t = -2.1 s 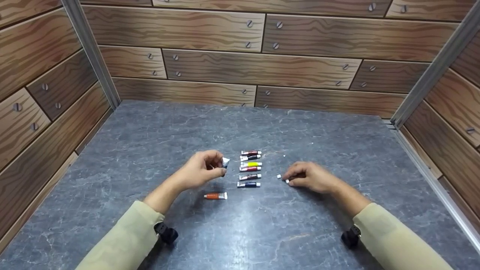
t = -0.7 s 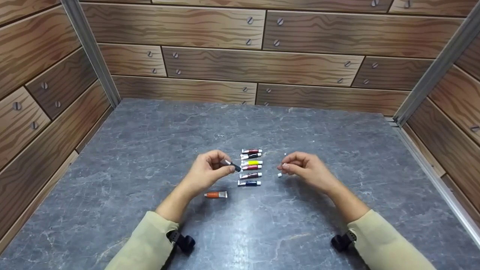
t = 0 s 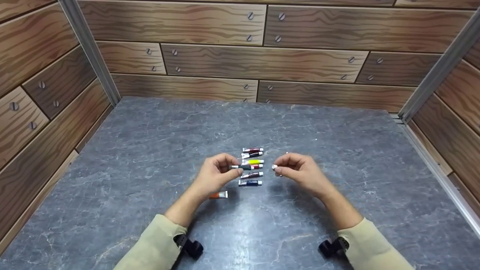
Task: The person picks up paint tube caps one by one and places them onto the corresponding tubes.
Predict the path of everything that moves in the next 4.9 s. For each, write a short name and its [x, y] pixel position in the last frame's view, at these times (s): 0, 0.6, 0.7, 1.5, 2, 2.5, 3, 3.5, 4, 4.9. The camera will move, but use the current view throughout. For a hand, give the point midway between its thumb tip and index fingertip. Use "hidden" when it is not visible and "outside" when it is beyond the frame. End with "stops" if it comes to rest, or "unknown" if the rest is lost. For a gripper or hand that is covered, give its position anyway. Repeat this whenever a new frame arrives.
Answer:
dark green paint tube: [244, 167] [252, 175] stops
small white tube cap: [275, 167] [266, 175] stops
left hand: [247, 172] [253, 179] [253, 179] [255, 181] stops
right hand: [281, 170] [273, 179] [272, 178] [270, 180] [270, 181] [272, 180] [271, 178] [270, 181] [272, 176] [272, 180]

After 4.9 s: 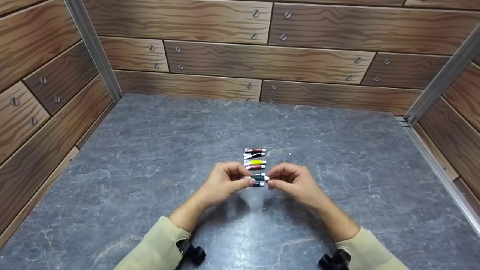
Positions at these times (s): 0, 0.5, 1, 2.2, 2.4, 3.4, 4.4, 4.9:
dark green paint tube: [256, 178] [256, 179] [256, 180] [254, 189] [253, 191] stops
small white tube cap: [267, 178] [267, 179] [267, 181] [264, 189] stops
left hand: [260, 183] [261, 184] [260, 185] [254, 194] [253, 195] [252, 195] [241, 191] [232, 197]
right hand: [274, 182] [273, 183] [273, 184] [270, 192] [269, 194] [269, 194] [278, 183] [293, 173]

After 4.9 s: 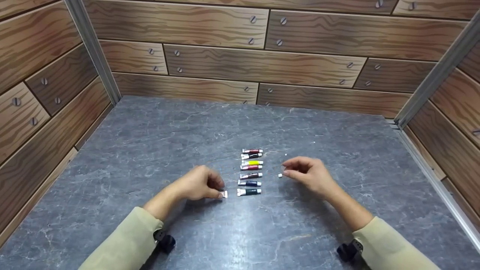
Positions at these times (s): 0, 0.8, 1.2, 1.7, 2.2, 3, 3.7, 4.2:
orange paint tube: [221, 194] [219, 194] [219, 194] [219, 193] [220, 189] [224, 171] [235, 172] [242, 174]
left hand: [230, 196] [229, 199] [230, 199] [228, 198] [230, 195] [236, 172] [244, 174] [249, 174]

